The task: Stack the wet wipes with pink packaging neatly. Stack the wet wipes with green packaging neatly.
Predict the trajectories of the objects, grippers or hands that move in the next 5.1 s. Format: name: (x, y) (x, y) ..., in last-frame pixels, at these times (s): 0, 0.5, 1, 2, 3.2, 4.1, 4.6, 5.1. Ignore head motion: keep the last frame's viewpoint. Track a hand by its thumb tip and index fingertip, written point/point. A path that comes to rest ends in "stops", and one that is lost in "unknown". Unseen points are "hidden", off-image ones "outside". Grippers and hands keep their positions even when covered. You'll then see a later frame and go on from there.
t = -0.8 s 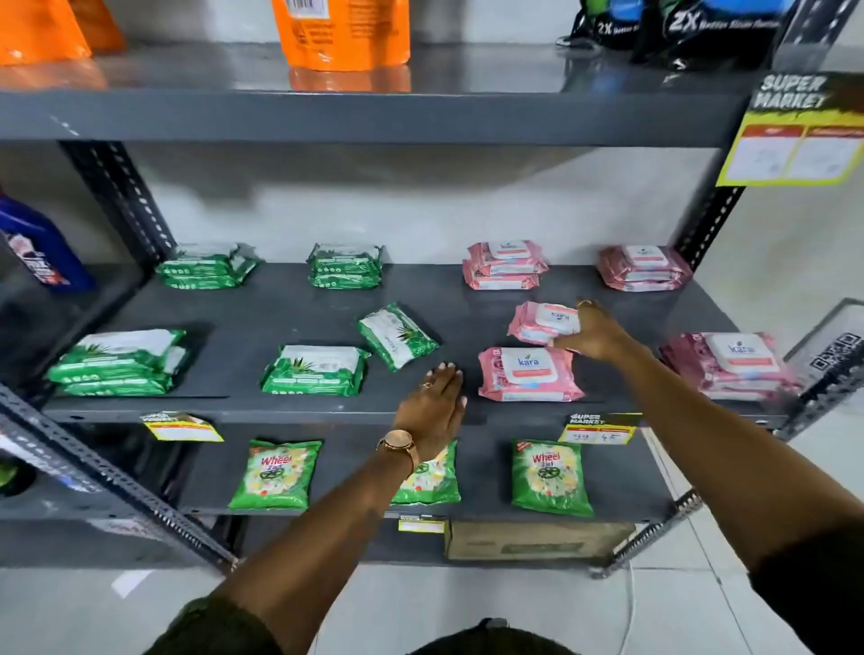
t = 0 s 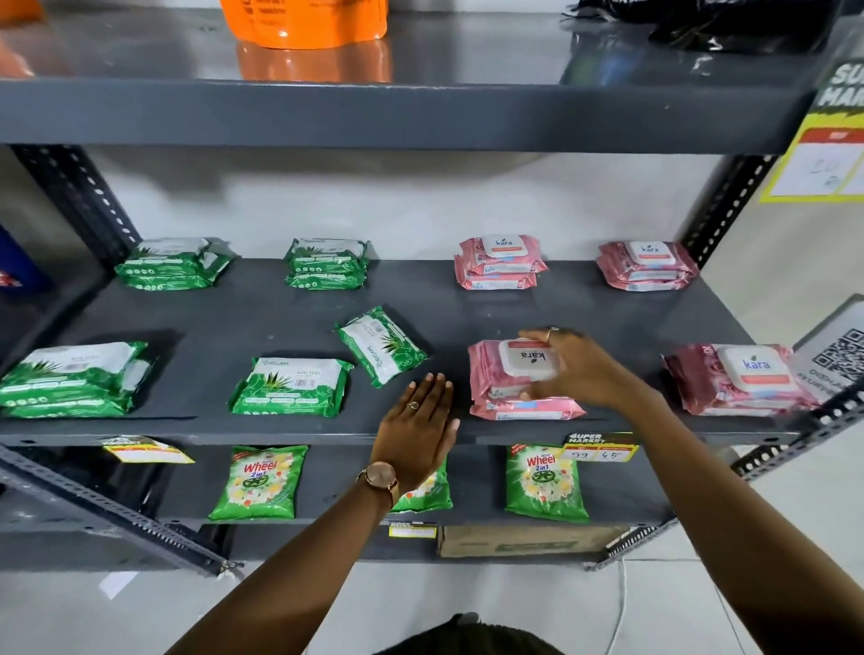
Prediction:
pink Kara wet wipes pack: (520, 367) (538, 364) (521, 374) (529, 371) stops
green wet wipes pack: (382, 346) (382, 346) (382, 346) (390, 353) (293, 373) (283, 373) stops
left hand: (453, 419)/(444, 390) (451, 418)/(445, 387) (451, 420)/(443, 390) (358, 350)/(406, 314) (271, 355)/(315, 306) (290, 397)/(264, 367) (287, 398)/(288, 365) (304, 381)/(289, 336)
right hand: (521, 398)/(522, 334) (517, 335)/(566, 325) (546, 385)/(514, 335) (436, 392)/(435, 369) (380, 388)/(408, 361) (377, 390)/(407, 361) (375, 391)/(407, 359) (503, 366)/(536, 333)

